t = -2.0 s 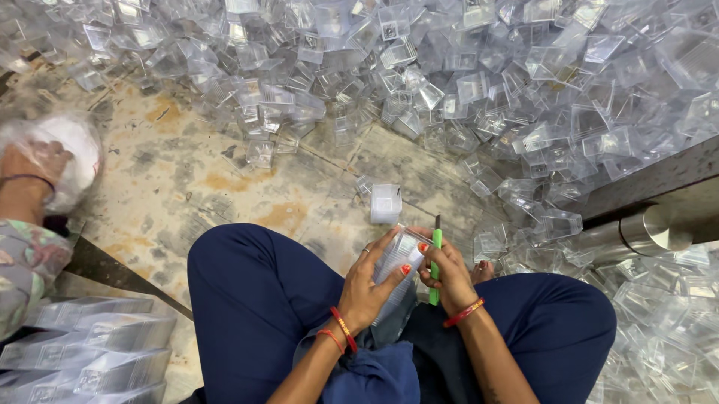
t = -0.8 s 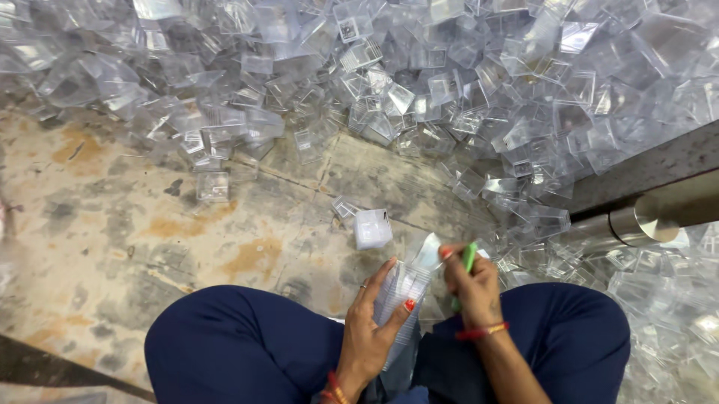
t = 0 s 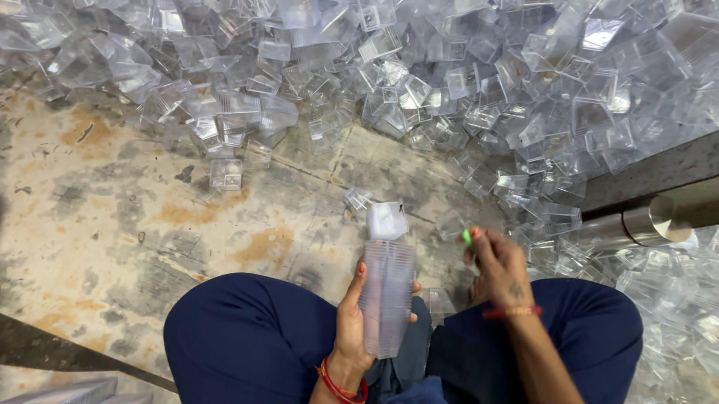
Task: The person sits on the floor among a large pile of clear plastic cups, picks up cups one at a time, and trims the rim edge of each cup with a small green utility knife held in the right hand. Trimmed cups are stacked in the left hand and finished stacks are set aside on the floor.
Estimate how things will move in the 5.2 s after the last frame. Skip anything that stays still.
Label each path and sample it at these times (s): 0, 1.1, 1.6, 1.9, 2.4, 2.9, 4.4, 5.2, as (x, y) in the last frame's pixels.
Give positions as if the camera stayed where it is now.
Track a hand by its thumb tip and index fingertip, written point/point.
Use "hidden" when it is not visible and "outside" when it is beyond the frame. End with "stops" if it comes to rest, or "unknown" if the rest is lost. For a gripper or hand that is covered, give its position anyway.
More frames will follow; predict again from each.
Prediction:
green utility knife: (467, 238) (440, 292) (438, 289) (430, 286) (440, 302) (425, 300) hidden (582, 298)
tall stack of clear plastic cups: (388, 297) (384, 289) (384, 310) (386, 311) (376, 305) (359, 285) (548, 345) (636, 381)
left hand: (360, 264)/(391, 253) (393, 295)/(389, 248) (366, 283)/(397, 258) (365, 285)/(400, 264) (358, 270)/(389, 249) (336, 255)/(357, 230) outside/(484, 313) (531, 398)/outside
right hand: (476, 234)/(461, 244) (419, 290)/(428, 309) (424, 313)/(424, 294) (418, 312)/(408, 291) (415, 301)/(436, 323) (389, 307)/(397, 281) (551, 326)/(519, 282) (643, 334)/(560, 285)

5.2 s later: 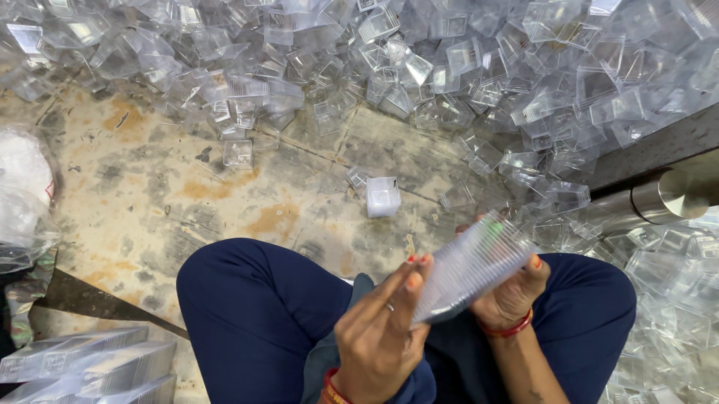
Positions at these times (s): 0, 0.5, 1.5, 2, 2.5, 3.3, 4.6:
green utility knife: (492, 230) (473, 263) (476, 229) hidden hidden (481, 224) outside
tall stack of clear plastic cups: (470, 267) (429, 277) (412, 272) (118, 257) (110, 303) (52, 367) hidden
left hand: (415, 300)/(411, 268) (407, 313)/(409, 240) (412, 300)/(411, 227) (120, 287)/(129, 230) (185, 292)/(174, 276) (205, 258)/(204, 230) (319, 74)/(314, 72)
right hand: (537, 258)/(479, 222) (484, 258)/(448, 226) (473, 218)/(465, 217) unknown

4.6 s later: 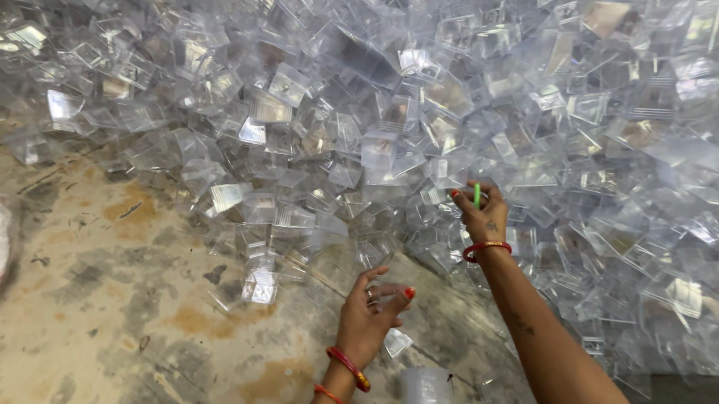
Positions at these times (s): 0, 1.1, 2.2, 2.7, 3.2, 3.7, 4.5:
green utility knife: (477, 196) (558, 384) outside outside (522, 400) outside outside
short stack of clear plastic cups: hidden outside (489, 388) (486, 389) (497, 389) (493, 384) (407, 362)
left hand: (409, 294)/(389, 271) (495, 394)/(492, 355) outside/(492, 345) (487, 384)/(474, 344) outside/(493, 379) outside/(489, 381) (389, 336)/(395, 334)
right hand: (456, 194)/(466, 186) (550, 392)/(518, 375) outside outside outside/(503, 380) outside/(492, 399) outside/(470, 397)

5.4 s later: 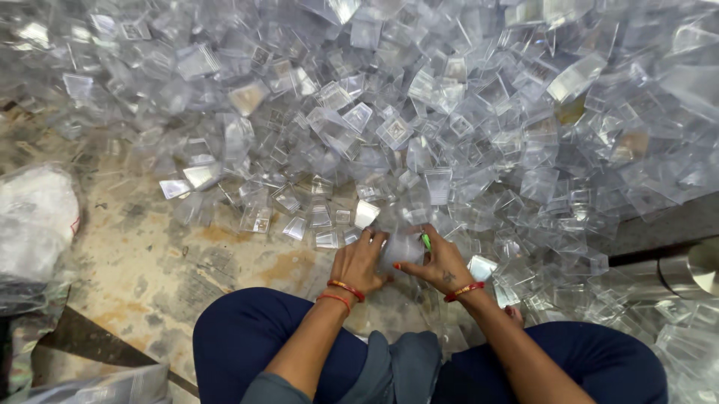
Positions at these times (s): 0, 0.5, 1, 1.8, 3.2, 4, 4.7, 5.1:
green utility knife: (426, 241) (520, 298) (527, 327) (506, 326) (424, 320) (422, 320) (414, 323) (420, 277)
stack of clear cups with black mark: (401, 249) (275, 340) hidden hidden hidden hidden hidden hidden
short stack of clear plastic cups: hidden hidden hidden hidden (382, 318) (378, 317) (368, 316) (364, 310)
left hand: (391, 282)/(385, 238) (330, 386)/(283, 328) outside outside (364, 303)/(386, 283) (360, 295)/(383, 287) (352, 291)/(375, 284) (348, 287)/(370, 281)
right hand: (398, 268)/(417, 231) (529, 264)/(492, 247) (555, 279)/(524, 274) (521, 283)/(501, 272) (423, 336)/(426, 324) (419, 336)/(423, 325) (410, 335)/(419, 322) (406, 279)/(419, 255)

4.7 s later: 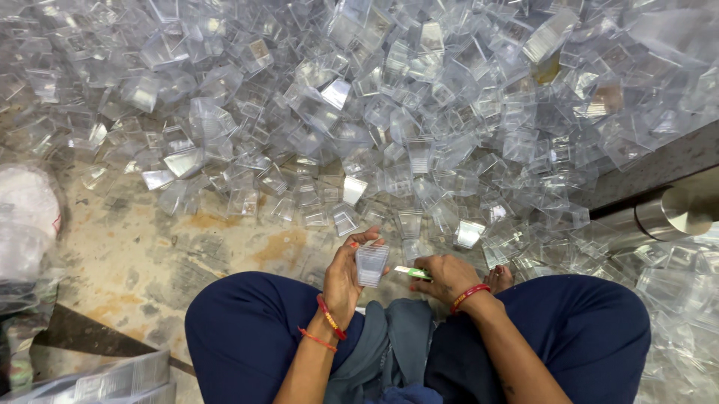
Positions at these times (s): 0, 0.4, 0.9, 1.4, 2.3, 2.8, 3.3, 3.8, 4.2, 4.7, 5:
green utility knife: (413, 273) (416, 229) (416, 231) (477, 261) (458, 259) (454, 257) (452, 261) (443, 259) (451, 253) (438, 239) (430, 232)
short stack of clear plastic cups: (371, 265) (366, 262) (371, 259) (373, 260) (373, 261) (370, 261) (367, 263) (393, 262) (379, 260) (358, 256) (365, 261)
clear plastic cup: hidden hidden (410, 257) (461, 264) (435, 260) (430, 258) (430, 262) (409, 245) hidden hidden hidden
left hand: (353, 243)/(374, 235) (349, 242)/(369, 235) (353, 238)/(372, 233) (354, 241)/(374, 233) (356, 249)/(376, 234) (353, 244)/(373, 234) (354, 238)/(372, 237) (393, 250)/(389, 234) (383, 240)/(387, 235) (349, 227)/(360, 224) (369, 238)/(370, 229)
right hand: (411, 283)/(418, 273) (403, 230)/(414, 209) (408, 236)/(418, 228) (464, 229)/(454, 232) (443, 229)/(435, 235) (440, 230)/(432, 237) (438, 231)/(428, 238) (422, 245)/(415, 251) (434, 234)/(427, 224) (414, 245)/(418, 234) (414, 238)/(418, 233)

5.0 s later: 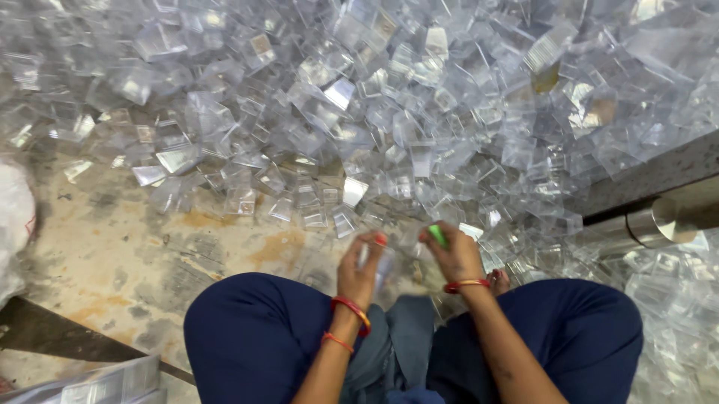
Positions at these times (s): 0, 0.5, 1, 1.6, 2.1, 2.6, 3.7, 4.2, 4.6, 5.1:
green utility knife: (438, 236) (420, 228) (422, 203) (365, 209) (427, 215) (401, 181) (393, 173) (425, 211) (424, 130) (452, 190)
short stack of clear plastic cups: (377, 265) (391, 249) (382, 247) (336, 236) (391, 248) (373, 247) (381, 247) (389, 246) (389, 243) (404, 245)
clear ribbed plastic cup: (421, 159) (421, 159) (421, 159) (421, 159) (421, 159) (421, 159) (421, 159) (421, 159) (423, 148) (418, 213)
left hand: (382, 242)/(382, 232) (403, 242)/(388, 217) (383, 225)/(367, 218) (316, 221)/(321, 211) (396, 229)/(382, 208) (349, 219)/(368, 215) (371, 220)/(376, 211) (381, 224)/(379, 209) (380, 220)/(379, 209) (401, 230)/(391, 208)
right hand: (422, 242)/(426, 237) (404, 234)/(407, 218) (396, 206)/(394, 209) (344, 201)/(340, 205) (406, 220)/(401, 225) (377, 183)/(372, 179) (385, 177)/(389, 170) (406, 214)/(401, 220) (410, 141)/(420, 121) (424, 194)/(422, 195)

